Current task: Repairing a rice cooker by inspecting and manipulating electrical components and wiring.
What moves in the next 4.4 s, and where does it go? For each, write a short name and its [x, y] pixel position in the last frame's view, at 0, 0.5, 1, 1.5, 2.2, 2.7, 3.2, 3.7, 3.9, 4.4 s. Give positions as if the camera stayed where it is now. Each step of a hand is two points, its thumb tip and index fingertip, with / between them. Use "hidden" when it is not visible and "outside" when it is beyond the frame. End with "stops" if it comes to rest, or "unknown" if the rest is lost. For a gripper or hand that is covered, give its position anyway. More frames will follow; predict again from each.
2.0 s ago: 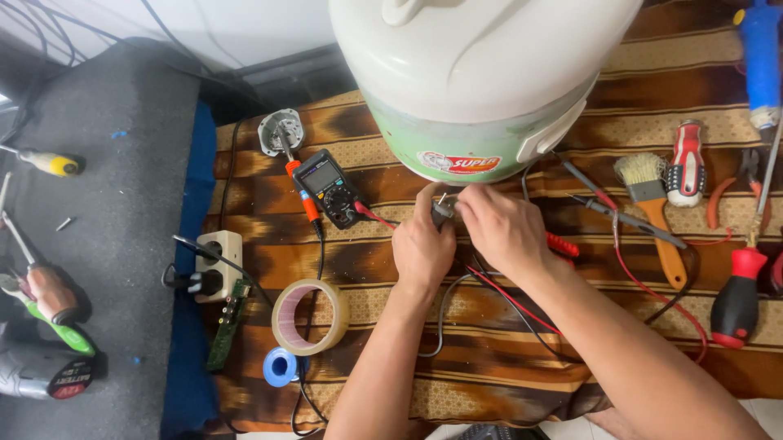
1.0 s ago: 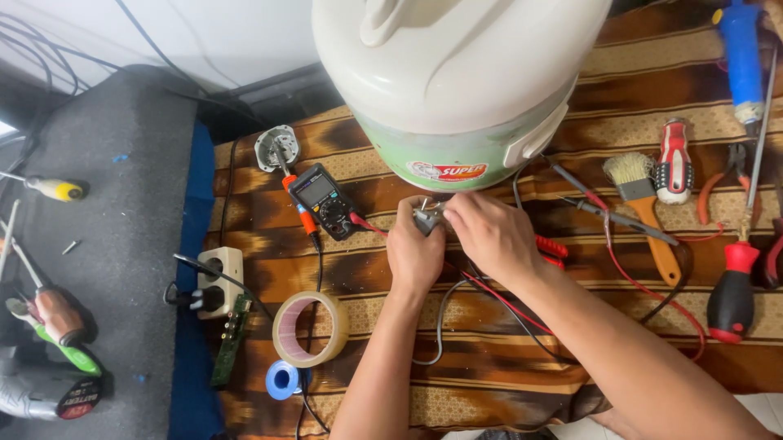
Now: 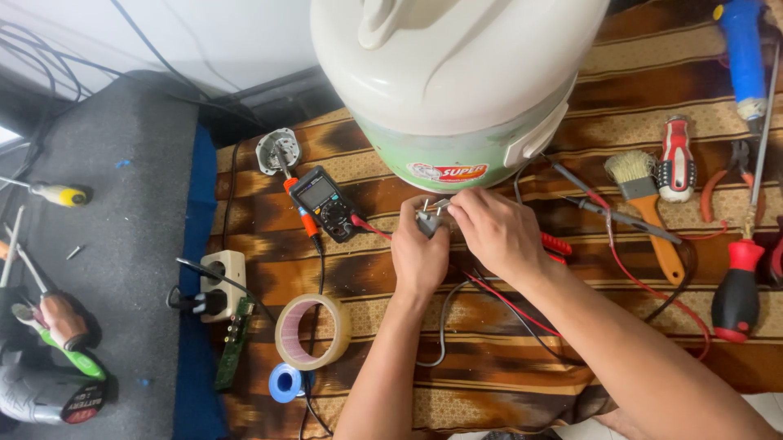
red utility knife: [553, 247] [554, 247] [560, 244] [556, 229] [558, 224] [558, 225] [559, 230] [562, 235] stops
left hand: [445, 223]/[431, 200] [445, 229]/[437, 200] [442, 230]/[437, 201] [438, 227]/[441, 200] [447, 233]/[448, 201] [428, 206]/[448, 215] [426, 206]/[442, 227] [440, 209]/[441, 226] [441, 207]/[444, 226] [430, 209]/[442, 230]
right hand: [452, 207]/[458, 212] [454, 206]/[458, 208] [464, 193]/[468, 193] [458, 205]/[454, 204] [457, 201]/[454, 195] [459, 197]/[453, 195] [458, 200]/[456, 199] [462, 199]/[459, 202] stops

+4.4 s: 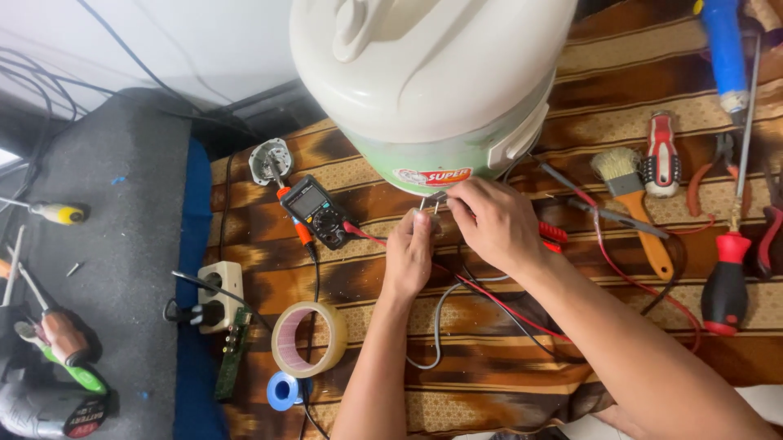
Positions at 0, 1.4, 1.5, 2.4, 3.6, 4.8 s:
left hand: [420, 212]/[433, 232] [407, 211]/[423, 233] [407, 210]/[424, 233] [405, 209]/[430, 233] [401, 207]/[425, 216] [405, 210]/[424, 213]

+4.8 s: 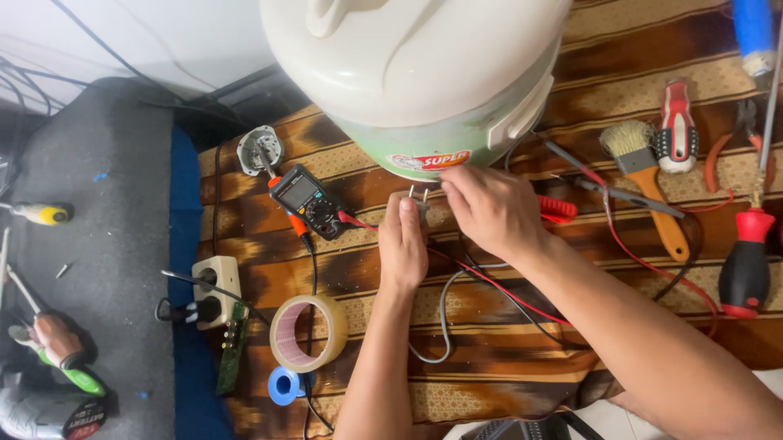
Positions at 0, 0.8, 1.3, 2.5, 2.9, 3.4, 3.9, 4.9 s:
red utility knife: [554, 209] [546, 212] [553, 216] [551, 215] [545, 215] [545, 215] [538, 214] [549, 210]
left hand: [401, 200]/[422, 201] [407, 197]/[423, 193] [402, 200]/[430, 208] [401, 199]/[432, 224] [399, 198]/[429, 220] [401, 192]/[426, 239] [402, 195]/[430, 228] [400, 202]/[429, 214]
right hand: [446, 185]/[442, 185] [443, 195]/[441, 205] [446, 186]/[444, 192] [440, 196]/[444, 201] [436, 204]/[440, 207] [437, 202]/[440, 210] [434, 204]/[432, 207] [446, 183]/[443, 179]

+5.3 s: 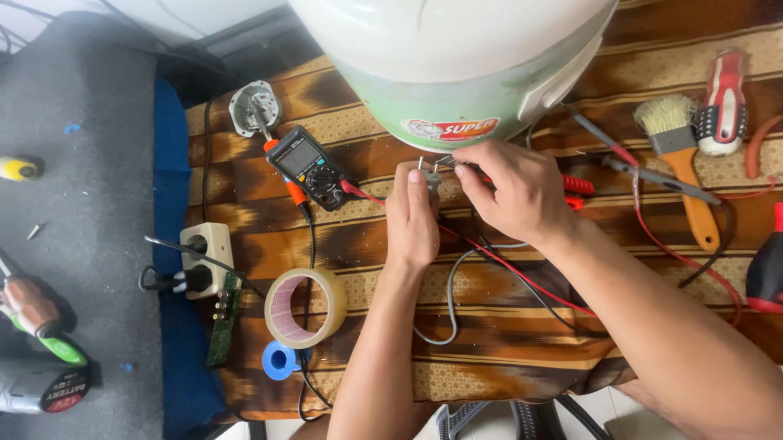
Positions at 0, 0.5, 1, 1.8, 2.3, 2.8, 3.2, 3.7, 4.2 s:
grey power plug with cord: [431, 181] [434, 182] [415, 177] [435, 179] stops
left hand: [410, 171]/[436, 176] [414, 172]/[436, 172] [422, 169]/[422, 165] [418, 170]/[441, 170] [418, 167]/[438, 166] [416, 171]/[438, 170] [420, 166]/[438, 165] [410, 163]/[438, 198] [414, 163]/[440, 212]
right hand: [462, 164]/[456, 158] [461, 164]/[455, 158] [460, 160]/[455, 151] [466, 152]/[461, 144] [453, 162]/[452, 164] [451, 169]/[445, 171] [457, 159]/[450, 161] [453, 166]/[447, 169] [452, 162]/[445, 160]

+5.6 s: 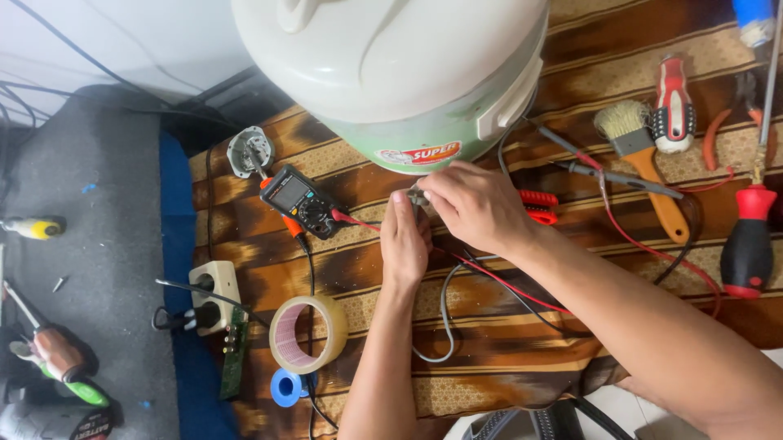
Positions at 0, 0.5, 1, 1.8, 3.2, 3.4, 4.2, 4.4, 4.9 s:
grey power plug with cord: [416, 202] [420, 200] [424, 200] [416, 199] [428, 203] [432, 200] [430, 202] [429, 204] [422, 202]
left hand: [396, 195]/[424, 207] [394, 191]/[421, 200] [404, 193]/[425, 196] [403, 191]/[417, 193] [410, 193]/[431, 213] [411, 188]/[434, 205] [409, 185]/[435, 221] [409, 190]/[436, 220] [405, 190]/[424, 187]
right hand: [426, 190]/[426, 193] [426, 190]/[427, 195] [430, 186]/[427, 192] [433, 179]/[427, 178] [436, 194]/[430, 189] [434, 192]/[430, 193] [436, 184]/[433, 185] [434, 191]/[431, 192] [441, 177]/[429, 173]

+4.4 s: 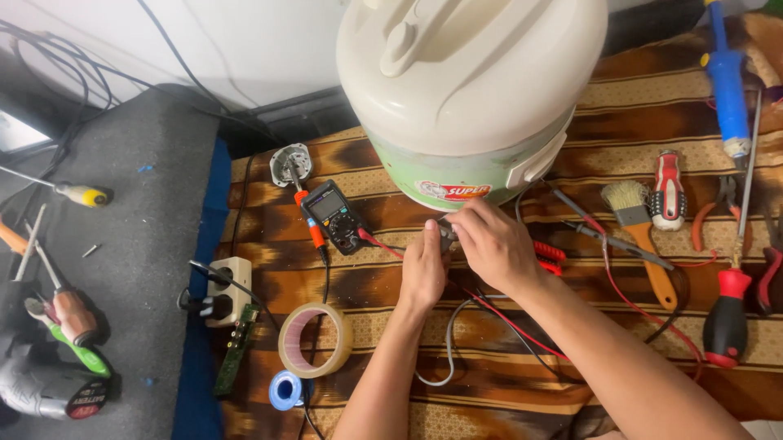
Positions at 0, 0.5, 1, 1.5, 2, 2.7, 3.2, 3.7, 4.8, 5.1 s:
red utility knife: [546, 254] [555, 252] [563, 256] [563, 261] [560, 261] [555, 250] [553, 248] [559, 240] [544, 242] [545, 240]
left hand: [430, 221]/[448, 253] [427, 220]/[443, 221] [433, 226]/[440, 225] [435, 224]/[441, 229] [431, 223]/[444, 228] [427, 221]/[447, 241] [428, 220]/[447, 238] [424, 218]/[443, 237] [423, 219]/[444, 240] [423, 220]/[444, 246]
right hand: [454, 224]/[451, 225] [465, 212]/[455, 206] [467, 212]/[462, 210] [467, 214]/[463, 218] [464, 216]/[460, 218] [465, 207]/[457, 202] [461, 215]/[451, 211] [477, 227]/[460, 216] [461, 219]/[449, 216] [463, 216]/[451, 210]

